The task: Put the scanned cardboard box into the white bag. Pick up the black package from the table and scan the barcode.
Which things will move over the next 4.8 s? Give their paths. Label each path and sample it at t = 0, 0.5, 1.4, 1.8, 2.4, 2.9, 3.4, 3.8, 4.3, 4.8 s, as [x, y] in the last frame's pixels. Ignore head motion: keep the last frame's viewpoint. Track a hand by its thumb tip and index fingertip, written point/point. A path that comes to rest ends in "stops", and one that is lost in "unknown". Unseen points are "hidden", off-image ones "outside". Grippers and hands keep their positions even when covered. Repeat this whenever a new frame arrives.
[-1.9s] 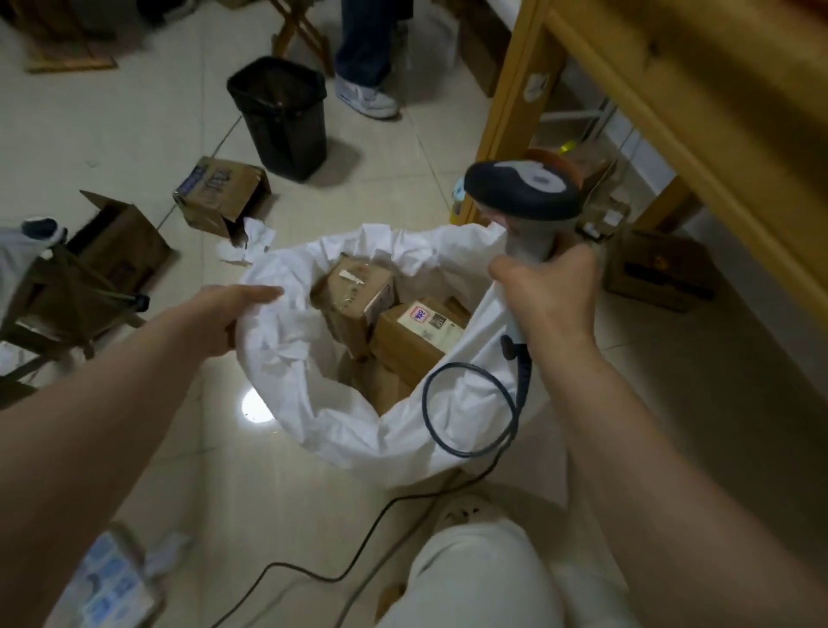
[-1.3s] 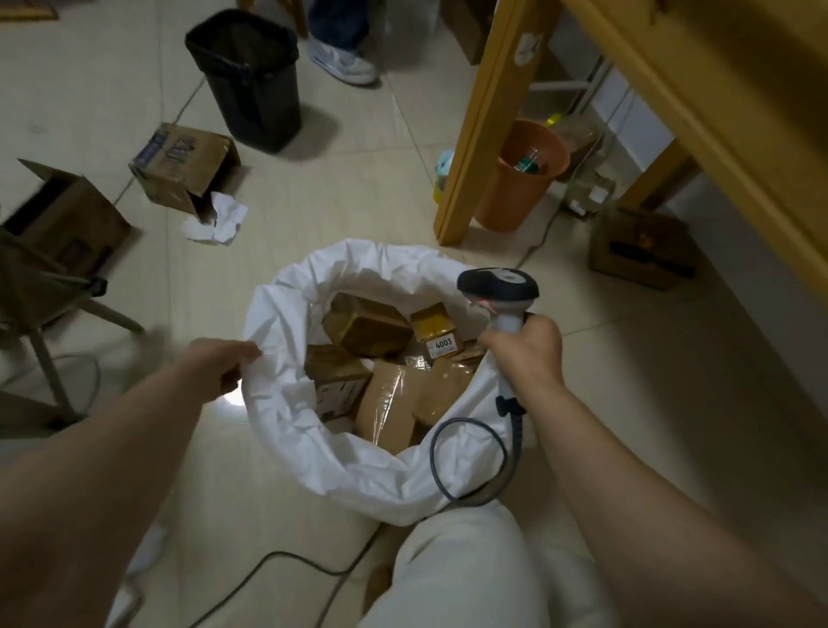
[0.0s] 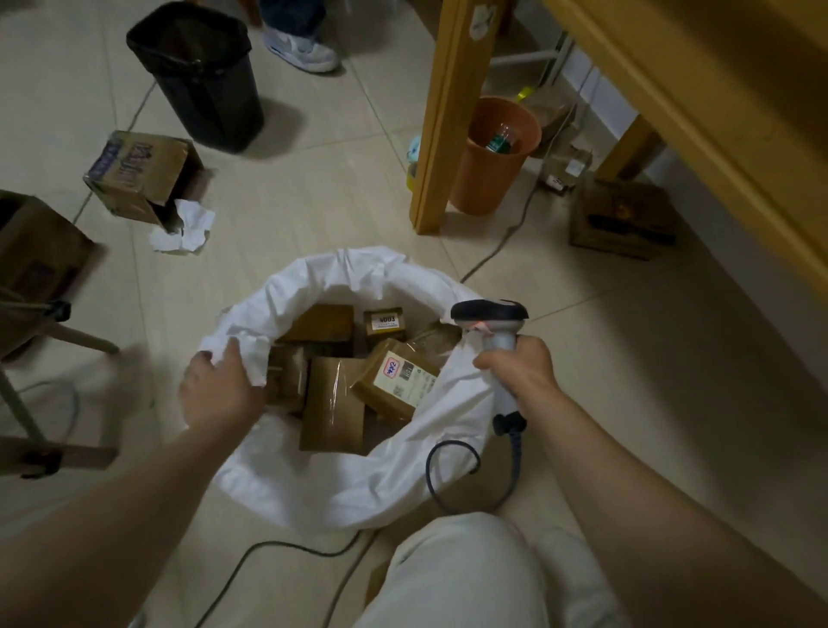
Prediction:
gray handheld barcode scanner: [497, 342] [548, 399] hidden hidden hidden hidden hidden hidden hidden hidden
white woven bag: [349, 388] [370, 406] hidden hidden hidden hidden hidden hidden hidden hidden
left hand: [255, 385]/[229, 344] [393, 527]/[404, 466] unknown
right hand: [475, 360]/[491, 350] [527, 419]/[540, 411] unknown

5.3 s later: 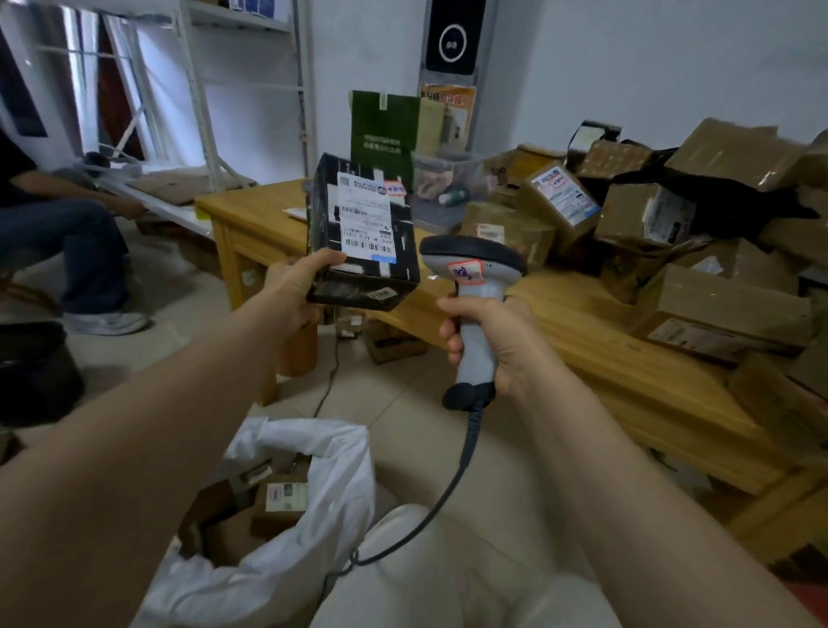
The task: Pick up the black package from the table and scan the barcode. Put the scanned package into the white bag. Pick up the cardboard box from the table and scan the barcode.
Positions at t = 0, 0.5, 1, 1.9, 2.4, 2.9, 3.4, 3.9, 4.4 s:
gray handheld barcode scanner: [476, 295] [358, 396] [395, 391] outside outside [806, 405] [645, 355] [568, 354] [513, 350]
white woven bag: [265, 518] [265, 518] [230, 489] hidden hidden [361, 459] stops
black box with white label: [362, 233] [246, 483] [255, 470] stops
taped cardboard box with blue writing on label: outside outside outside outside outside [717, 295] [583, 274] [473, 276] [416, 296]
left hand: [348, 256]/[322, 264] [227, 455]/[219, 488] [326, 414]/[297, 419] outside outside [685, 290]/[684, 300] [568, 293]/[558, 281] [493, 226]/[474, 217] [469, 240]/[442, 235]
right hand: [436, 305]/[445, 312] [330, 414]/[335, 417] [369, 405]/[374, 407] outside outside [743, 394]/[753, 402] [604, 368]/[612, 374] [539, 373]/[549, 376] [495, 370]/[509, 371]

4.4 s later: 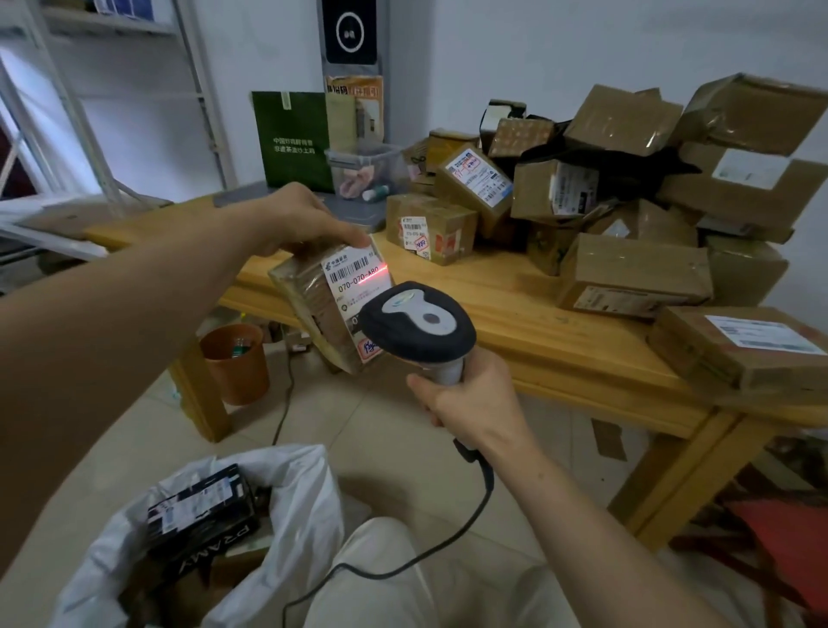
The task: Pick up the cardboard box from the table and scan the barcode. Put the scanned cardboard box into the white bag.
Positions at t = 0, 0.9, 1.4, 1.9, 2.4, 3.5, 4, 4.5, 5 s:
gray handheld barcode scanner: [430, 350] [414, 347] [389, 375] [298, 433] [304, 435] [816, 418] outside [762, 419] [573, 345]
taped cardboard box with blue writing on label: [336, 304] [321, 311] [278, 368] [163, 562] [192, 563] hidden hidden hidden hidden
flat cardboard box with red print: [744, 352] [744, 352] [744, 352] [744, 352] [744, 352] [744, 352] [799, 356] [715, 293] [493, 232]
left hand: [372, 239]/[347, 238] [350, 249]/[324, 251] [291, 314]/[267, 311] [187, 523]/[157, 511] [198, 551]/[215, 511] [751, 319]/[688, 309] [786, 370]/[732, 381] [643, 323]/[612, 307] [450, 279]/[438, 259]
right hand: [415, 374]/[428, 372] [400, 372]/[411, 374] [362, 399]/[372, 399] [279, 460]/[284, 460] [285, 460]/[291, 462] [749, 395]/[762, 403] [812, 437]/[822, 447] [695, 408]/[707, 414] [523, 358]/[535, 369]

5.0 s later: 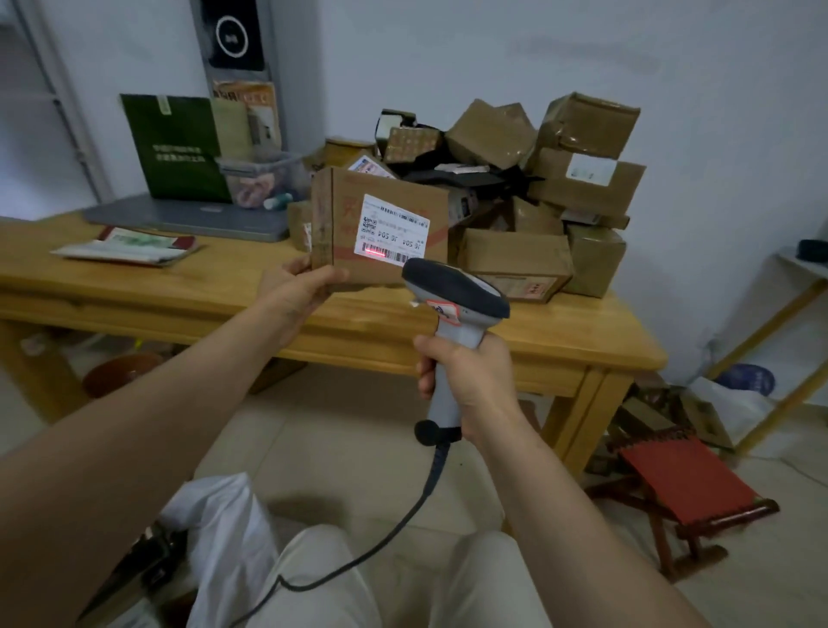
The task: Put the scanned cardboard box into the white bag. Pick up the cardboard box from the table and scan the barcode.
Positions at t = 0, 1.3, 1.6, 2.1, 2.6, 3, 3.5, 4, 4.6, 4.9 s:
gray handheld barcode scanner: [455, 324] [302, 361] [220, 424] [247, 473] [245, 480] [247, 468] [236, 443] [267, 433] [356, 342] [435, 331]
white woven bag: [207, 554] [207, 554] [207, 554] [207, 554] [100, 518] [103, 496] [116, 479] [220, 475] stops
flat cardboard box with red print: [382, 230] [211, 289] [66, 440] [125, 531] [159, 530] [157, 529] [218, 518] stops
flat black plastic mailer: hidden [382, 286] [382, 286] [382, 286] [382, 286] [382, 286] [382, 286] [382, 286] [382, 286] [355, 286]
left hand: [348, 278]/[337, 260] [166, 335]/[154, 339] [37, 463]/[23, 482] [111, 530]/[94, 531] [140, 536]/[112, 525] [146, 535]/[122, 520] [198, 515]/[183, 510] [199, 475]/[203, 463] [309, 331]/[309, 323] [359, 304]/[361, 296]
right hand: [416, 342]/[425, 349] [265, 386]/[273, 387] [191, 461]/[197, 457] [227, 499]/[230, 495] [228, 501]/[232, 495] [223, 490]/[235, 484] [219, 468]/[227, 453] [241, 456]/[250, 452] [325, 355]/[328, 358] [401, 336]/[404, 335]

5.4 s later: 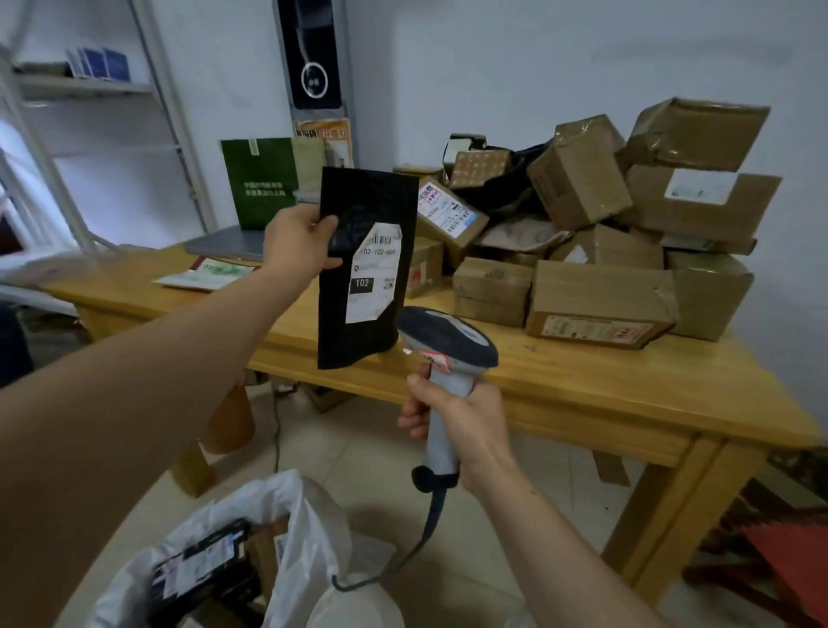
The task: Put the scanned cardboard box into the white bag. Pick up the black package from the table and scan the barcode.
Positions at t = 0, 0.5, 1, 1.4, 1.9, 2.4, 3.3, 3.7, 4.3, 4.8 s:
gray handheld barcode scanner: [448, 370] [416, 360] [430, 387] [428, 391] [415, 385] [400, 378] [375, 375] [322, 405] [268, 474] [376, 378]
flat black plastic mailer: [366, 268] [318, 281] [337, 364] [355, 345] [353, 346] [321, 332] [301, 336] [259, 380] [185, 577] [238, 561]
left hand: [330, 214]/[334, 214] [291, 216]/[292, 231] [336, 323]/[332, 315] [358, 339]/[339, 298] [345, 294]/[336, 282] [318, 288]/[300, 276] [289, 291]/[274, 276] [227, 347]/[211, 334] [184, 532]/[188, 520] [321, 352]/[317, 338]
right hand: [408, 380]/[410, 387] [372, 372]/[378, 375] [390, 400]/[395, 401] [390, 401]/[396, 406] [376, 394]/[381, 400] [361, 393]/[368, 402] [335, 395]/[343, 402] [283, 430]/[290, 432] [238, 499]/[241, 500] [345, 393]/[349, 397]

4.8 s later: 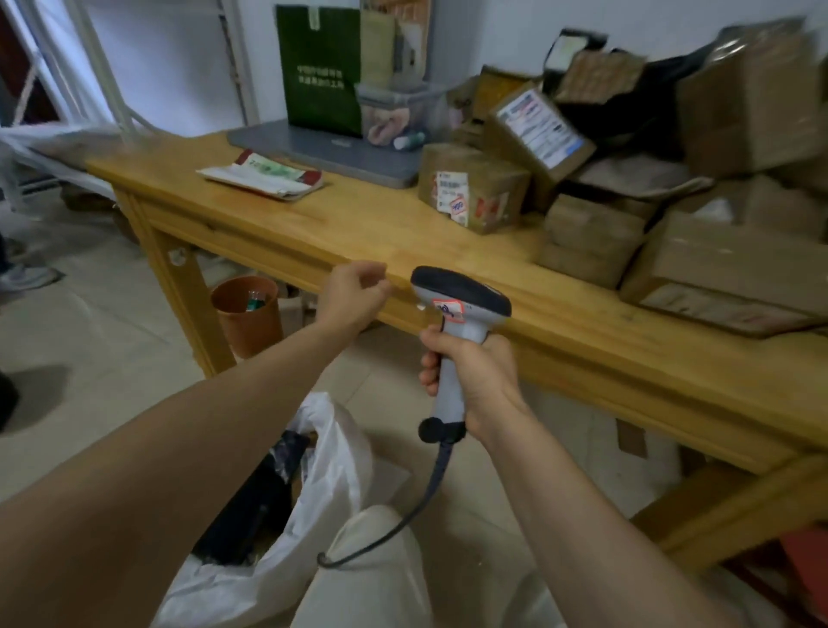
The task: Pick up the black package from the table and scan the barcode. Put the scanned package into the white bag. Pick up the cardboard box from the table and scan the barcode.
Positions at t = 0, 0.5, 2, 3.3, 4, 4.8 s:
gray handheld barcode scanner: [459, 326] [575, 237] [536, 252] [526, 252] [497, 250] [338, 392]
small cardboard box with red stickers: [472, 188] [472, 180] [418, 165] [375, 166] [355, 167] [264, 379]
left hand: [386, 283]/[380, 265] [502, 210]/[501, 176] [412, 108]/[378, 89] [325, 129]/[313, 118] [292, 128]/[280, 126] [168, 392]/[196, 398]
right hand: [420, 338]/[425, 343] [532, 241]/[536, 245] [490, 261]/[498, 259] [451, 270]/[469, 277] [430, 260]/[443, 273] [293, 397]/[310, 388]

